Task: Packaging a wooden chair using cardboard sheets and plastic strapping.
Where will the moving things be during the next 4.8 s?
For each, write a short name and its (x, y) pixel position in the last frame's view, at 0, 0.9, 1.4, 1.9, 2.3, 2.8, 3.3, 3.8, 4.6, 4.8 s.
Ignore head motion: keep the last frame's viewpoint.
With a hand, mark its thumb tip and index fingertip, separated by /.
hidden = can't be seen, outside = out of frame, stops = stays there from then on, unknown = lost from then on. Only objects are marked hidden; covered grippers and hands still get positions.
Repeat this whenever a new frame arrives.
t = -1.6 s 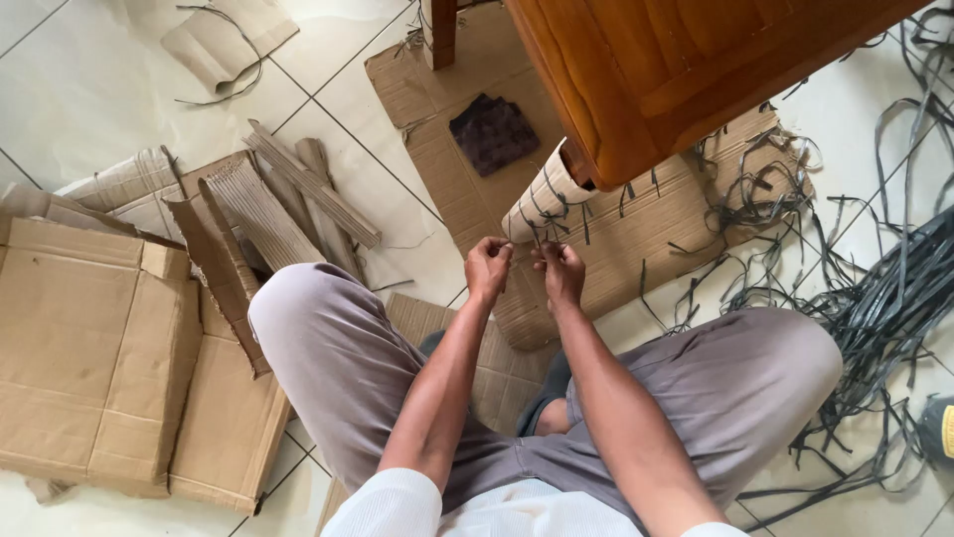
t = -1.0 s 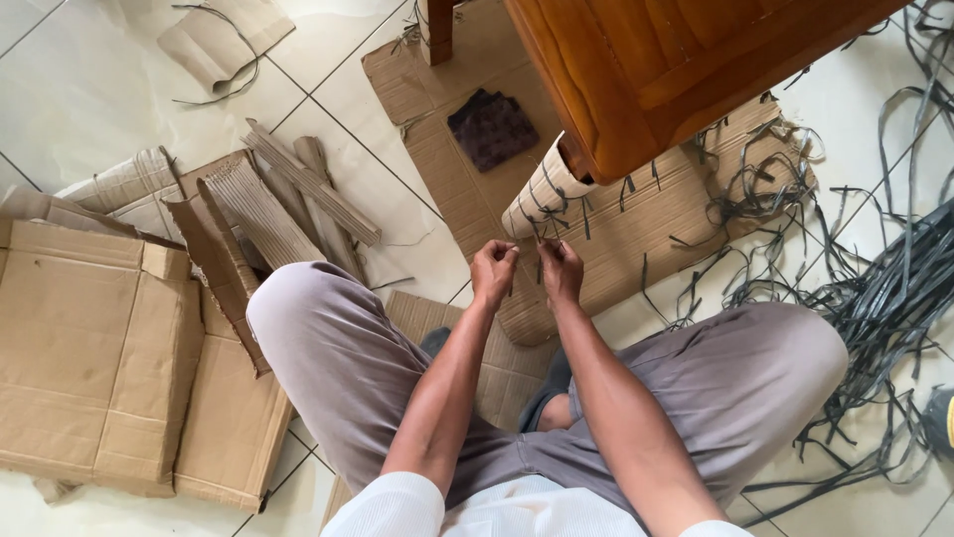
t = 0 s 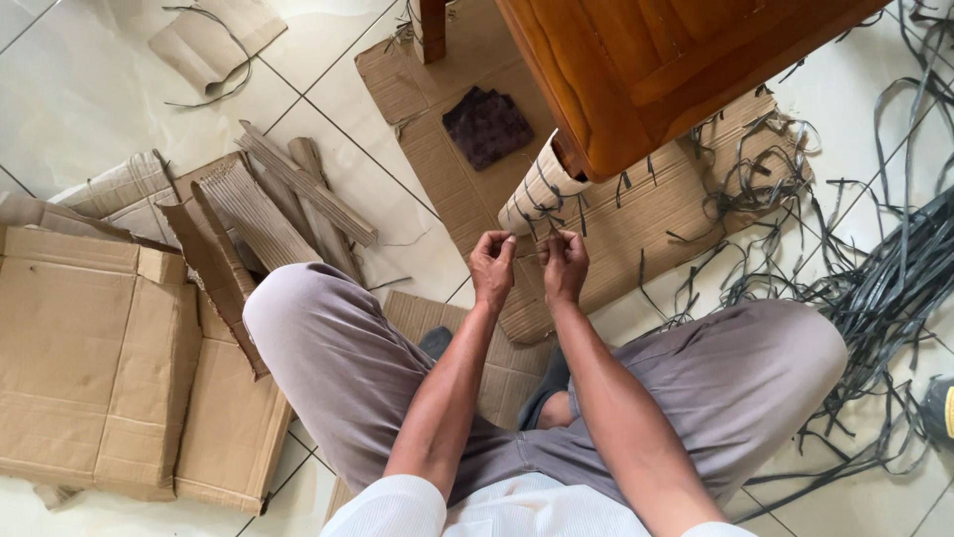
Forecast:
short black plastic strap: (532, 234) (524, 239) (523, 240) (520, 239) (518, 238) (516, 240) (518, 232) (520, 234) (509, 233) (512, 229)
left hand: (511, 237)/(510, 238) (526, 255)/(521, 255) (516, 251)/(514, 242) (513, 247)/(513, 243) (508, 246)/(507, 248) (501, 240)/(499, 245) (512, 238)/(516, 235) (511, 244)/(515, 236) (502, 233)/(504, 242) (494, 221)/(497, 231)
right hand: (553, 232)/(552, 236) (527, 236)/(527, 240) (525, 239)/(525, 240) (523, 239)/(524, 244) (519, 244)/(520, 244) (527, 244)/(523, 237) (523, 244)/(523, 239) (521, 241)/(522, 235) (516, 245)/(517, 235) (526, 233)/(534, 233)

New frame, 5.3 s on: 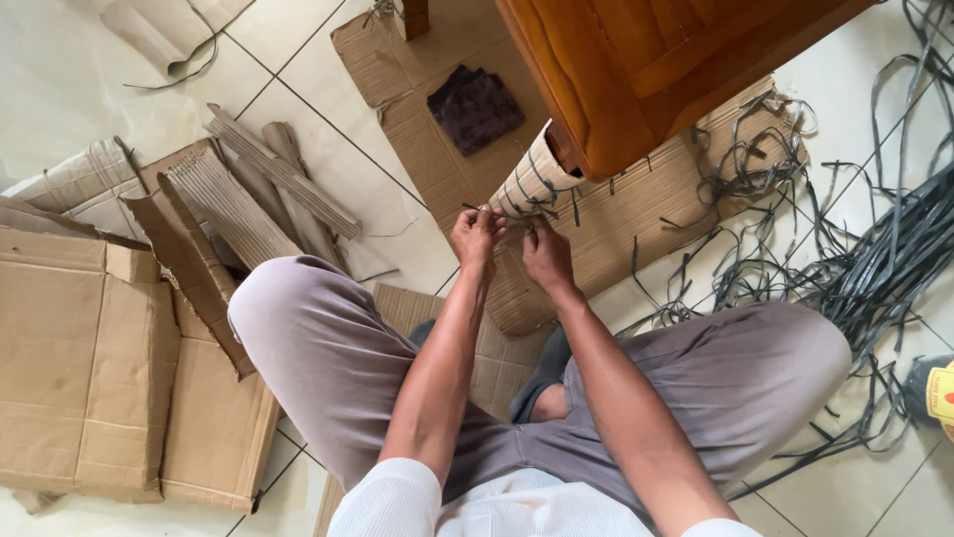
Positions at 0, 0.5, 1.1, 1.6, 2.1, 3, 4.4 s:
left hand: (484, 205)/(486, 211) (481, 205)/(483, 210) (490, 210)/(490, 219) (508, 214)/(509, 222) (509, 217)/(510, 214) (507, 216)/(511, 220) (506, 213)/(503, 216)

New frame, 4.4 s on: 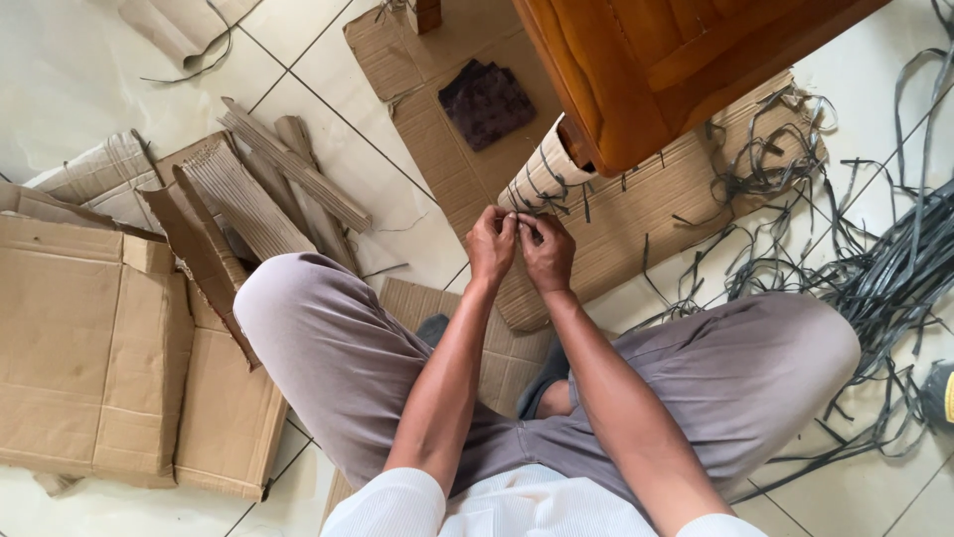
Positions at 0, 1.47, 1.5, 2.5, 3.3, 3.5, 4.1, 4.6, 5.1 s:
short black plastic strap: (516, 212) (520, 211) (521, 211) (525, 209) (528, 207) (517, 187) stops
short black plastic strap: (645, 268) (645, 268) (645, 268) (645, 268) (645, 268) (645, 268) (645, 268) (645, 268) (643, 246)
left hand: (510, 212)/(508, 215) (514, 215)/(511, 213) (514, 215)/(510, 213) (508, 205)/(508, 206) (506, 201)/(507, 202) (511, 215)/(501, 180) (522, 227)/(503, 197) (533, 262)/(535, 252) (547, 264)/(546, 256)
right hand: (521, 223)/(521, 215) (525, 218)/(528, 218) (524, 218)/(528, 218) (538, 225)/(539, 228) (541, 223)/(542, 233) (539, 235)/(539, 237) (553, 237)/(550, 238) (581, 244)/(583, 244) (604, 266)/(612, 262)

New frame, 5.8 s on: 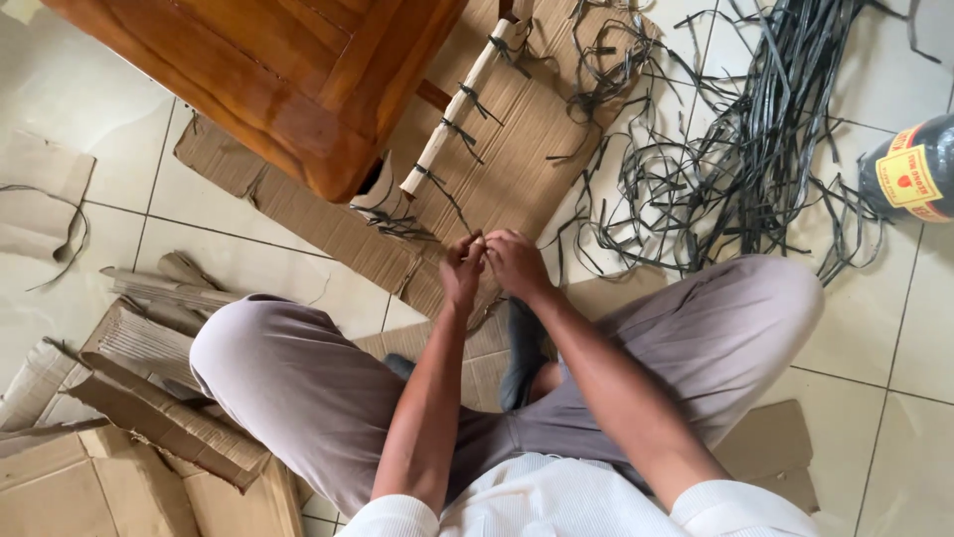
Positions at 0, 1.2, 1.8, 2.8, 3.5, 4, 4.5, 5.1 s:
short black plastic strap: (473, 234) (488, 231) (456, 278) (412, 260) (416, 263) (417, 269) (416, 270) (409, 266)
left hand: (478, 240)/(480, 234) (371, 257)/(381, 258) (407, 217)/(416, 210) (404, 254)/(399, 256) (418, 250)/(420, 256) (432, 255)/(432, 258) (436, 261)/(434, 261) (440, 270)/(439, 265)
right hand: (487, 249)/(486, 243) (506, 228)/(508, 232) (474, 219)/(478, 222) (467, 227)/(471, 231) (451, 259)/(451, 263) (447, 270)/(449, 270) (445, 276)/(444, 274) (433, 255)/(438, 254)

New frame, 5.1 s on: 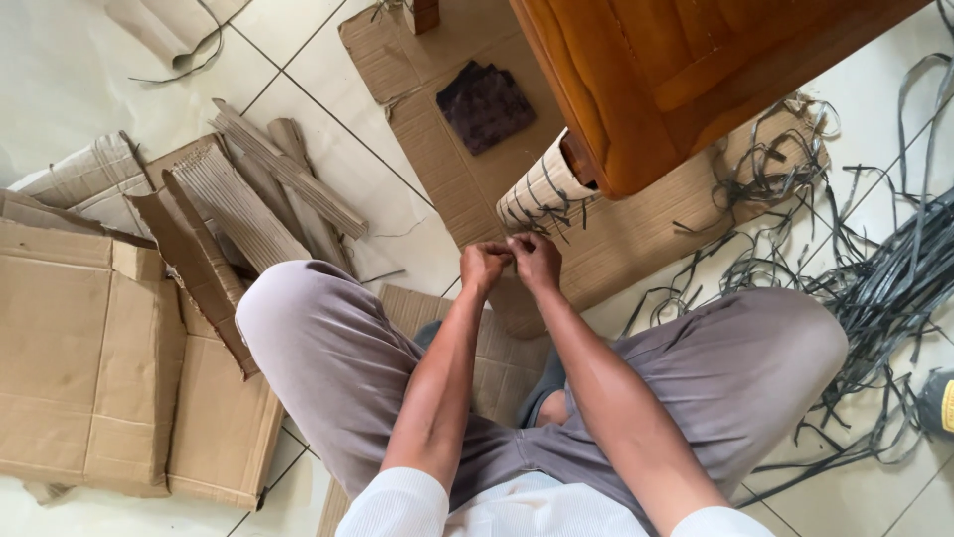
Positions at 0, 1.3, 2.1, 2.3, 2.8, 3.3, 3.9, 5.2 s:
left hand: (509, 256)/(508, 250) (503, 230)/(505, 229) (496, 235)/(477, 231) (499, 233)/(498, 233) (486, 225)/(488, 232) (476, 222)/(478, 227) (479, 223)/(479, 228) (482, 232)/(482, 236)
right hand: (510, 239)/(514, 240) (512, 238)/(513, 237) (509, 241)/(509, 235) (511, 241)/(509, 234) (517, 243)/(521, 240) (521, 248)/(516, 238) (513, 255)/(512, 254) (540, 256)/(537, 255)

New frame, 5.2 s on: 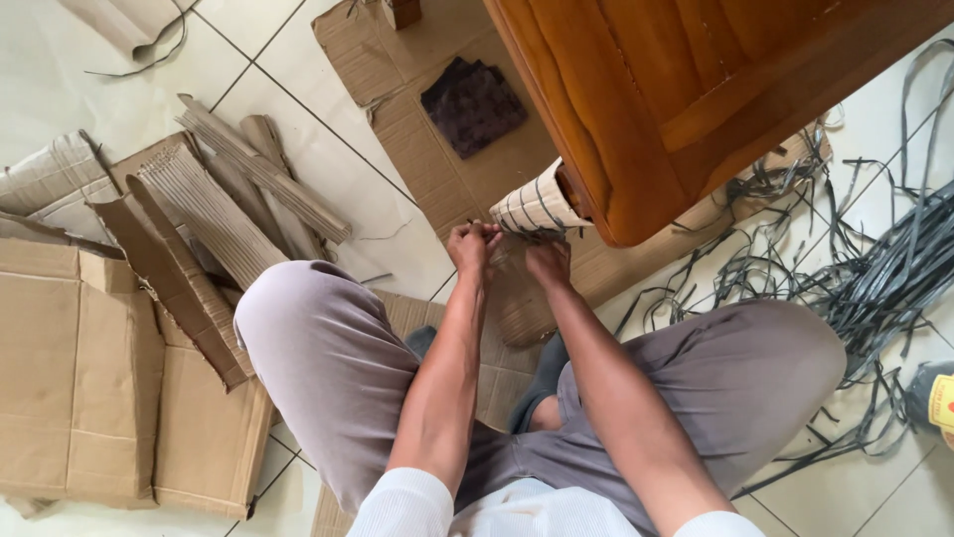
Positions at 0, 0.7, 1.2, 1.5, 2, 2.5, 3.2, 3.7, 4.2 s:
left hand: (475, 219)/(476, 223) (496, 220)/(493, 227) (502, 225)/(500, 232) (496, 227)/(494, 225) (503, 228)/(500, 225) (501, 228)/(499, 227) (500, 230)/(499, 229) (503, 244)/(503, 236) (504, 230)/(497, 219)
right hand: (534, 244)/(531, 243) (518, 237)/(515, 225) stops

